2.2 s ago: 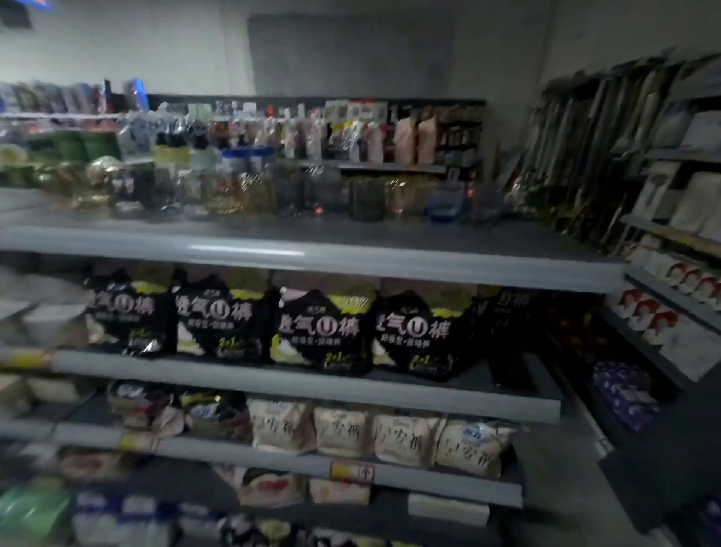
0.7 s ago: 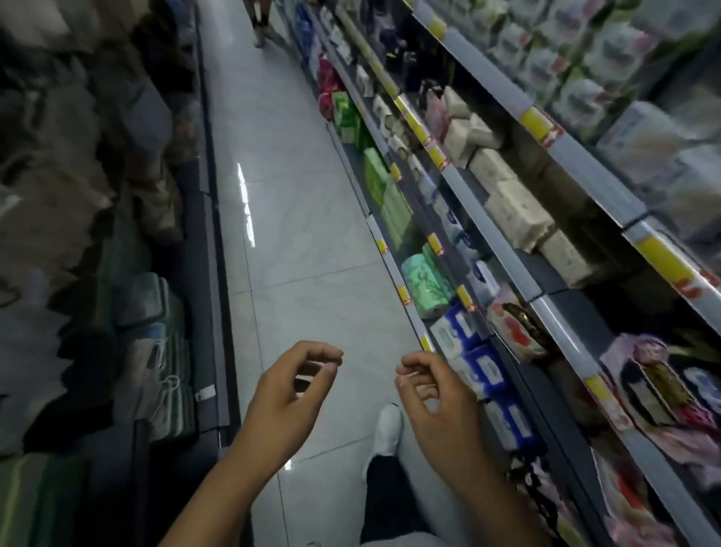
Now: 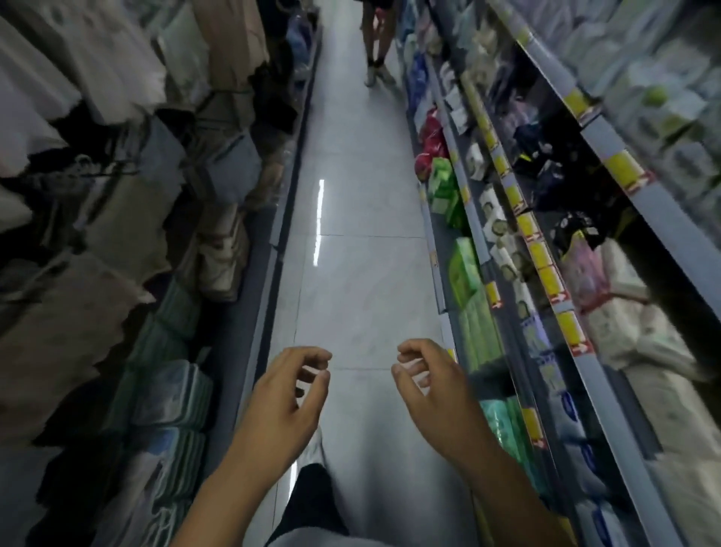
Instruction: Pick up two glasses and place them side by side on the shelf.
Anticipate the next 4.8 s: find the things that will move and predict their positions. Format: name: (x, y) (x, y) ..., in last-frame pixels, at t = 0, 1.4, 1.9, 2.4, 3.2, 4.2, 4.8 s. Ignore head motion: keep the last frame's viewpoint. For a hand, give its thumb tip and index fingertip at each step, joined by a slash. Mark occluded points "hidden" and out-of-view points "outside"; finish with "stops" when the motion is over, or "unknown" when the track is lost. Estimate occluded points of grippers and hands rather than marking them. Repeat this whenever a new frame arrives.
left hand: (325, 370)/(334, 358) outside outside outside outside outside unknown
right hand: (396, 366)/(397, 352) outside outside outside outside outside unknown

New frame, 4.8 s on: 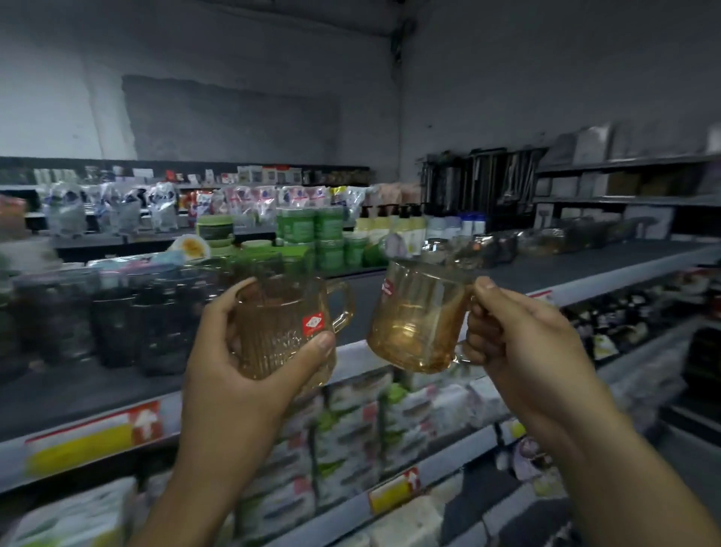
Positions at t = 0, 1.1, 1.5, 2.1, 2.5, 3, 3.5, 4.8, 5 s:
ribbed amber glass mug: (284, 333) (625, 245) (612, 247) (562, 250) (561, 248) (556, 248) (551, 250) (545, 247) (545, 247)
smooth amber glass mug: (419, 316) (702, 250) (689, 241) (659, 231) (653, 234) (651, 236) (655, 235) (671, 228) (671, 228)
left hand: (324, 354)/(269, 285) (668, 249)/(622, 222) (657, 244)/(612, 227) (603, 242)/(567, 232) (601, 244)/(572, 233) (597, 244)/(569, 234) (592, 244)/(567, 231) (638, 230)/(625, 225) (682, 266)/(670, 260)
right hand: (477, 279)/(478, 320) outside (713, 227)/(714, 240) (663, 216)/(670, 226) (657, 221)/(660, 230) (659, 222)/(656, 232) (649, 242)/(649, 229) (661, 233)/(657, 229) (684, 259)/(676, 251)

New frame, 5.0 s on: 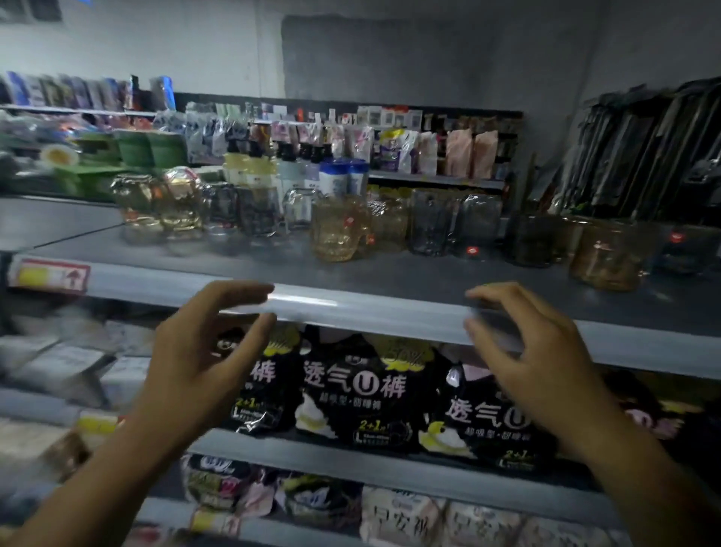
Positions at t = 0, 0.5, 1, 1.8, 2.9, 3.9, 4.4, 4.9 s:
left hand: (276, 315)/(271, 292) outside outside outside outside outside outside outside
right hand: (471, 323)/(470, 299) outside outside outside outside outside outside outside

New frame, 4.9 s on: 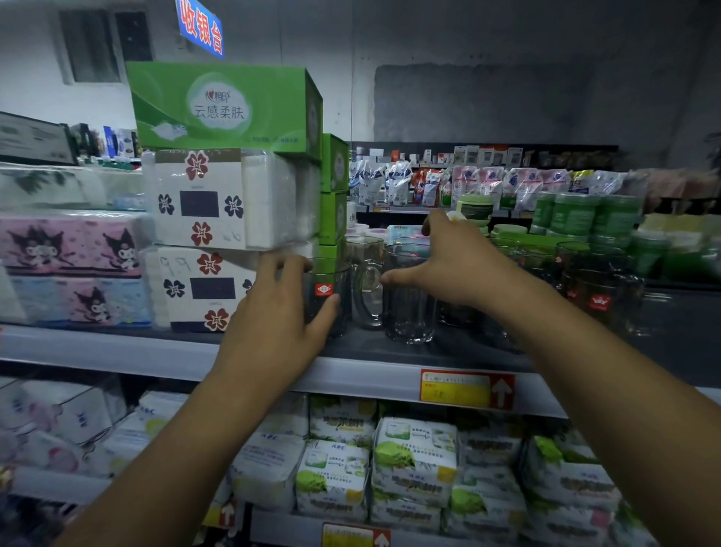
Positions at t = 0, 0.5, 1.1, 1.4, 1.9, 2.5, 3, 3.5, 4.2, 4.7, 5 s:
short smoky gray glass mug: (326, 301) (323, 300) (333, 300) (333, 295) (321, 268) (392, 335) (703, 411) outside outside outside outside
tall clear gray glass mug: (409, 295) (406, 293) (406, 291) (409, 289) (422, 272) (520, 335) outside hidden outside outside outside
left hand: (336, 295)/(311, 269) (328, 299)/(311, 270) (349, 306)/(323, 279) (368, 306)/(306, 248) (363, 287)/(312, 231) (443, 375)/(394, 291) outside/(701, 351) unknown
right hand: (378, 278)/(423, 225) (403, 287)/(421, 222) (408, 289)/(414, 310) (436, 274)/(436, 297) (469, 249)/(459, 284) (615, 320)/(643, 386) outside unknown

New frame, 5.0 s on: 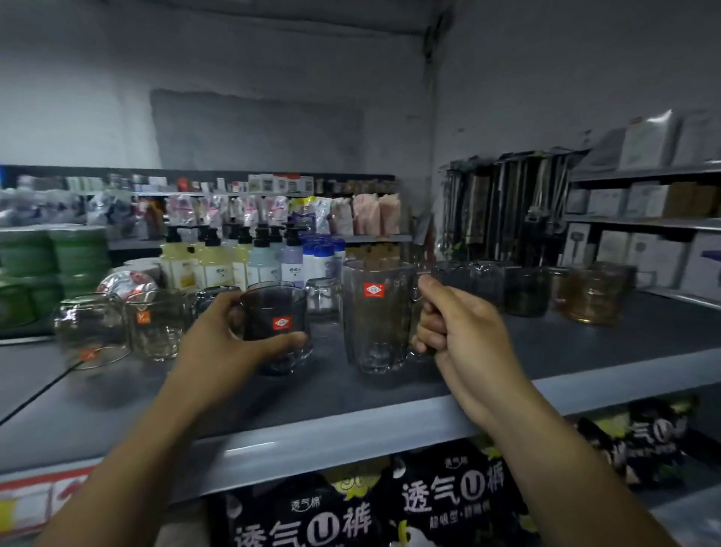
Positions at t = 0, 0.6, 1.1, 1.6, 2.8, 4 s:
tall clear gray glass mug: (379, 316) (371, 328) (434, 311) (478, 321) (462, 306) (482, 295)
left hand: (302, 344)/(272, 303) (298, 341)/(249, 311) (433, 318)/(410, 280) (516, 344)/(472, 293) (496, 354)/(466, 307) (424, 373)/(421, 350)
right hand: (421, 279)/(425, 316) (417, 289)/(429, 323) (490, 276)/(502, 304) (522, 283)/(508, 296) (494, 318)/(499, 304) (467, 351)/(463, 332)

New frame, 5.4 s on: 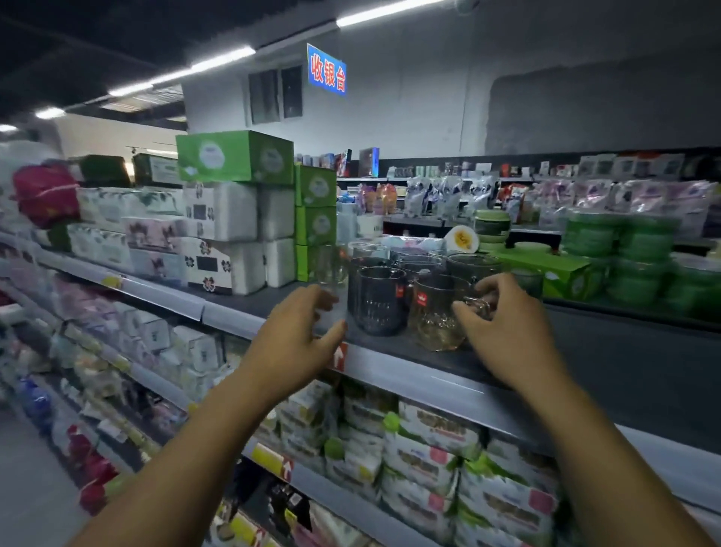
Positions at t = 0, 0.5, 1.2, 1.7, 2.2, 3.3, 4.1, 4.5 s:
ribbed dark gray glass mug: (380, 299) (376, 288) (348, 265) (627, 423) hidden hidden hidden hidden
faceted pale amber glass mug: (438, 311) (420, 312) (455, 316) outside hidden hidden hidden hidden
left hand: (345, 319)/(335, 302) (392, 308)/(367, 271) (368, 287)/(353, 241) outside/(654, 381) unknown
right hand: (453, 304)/(472, 293) (449, 298)/(443, 329) (505, 311)/(498, 353) unknown

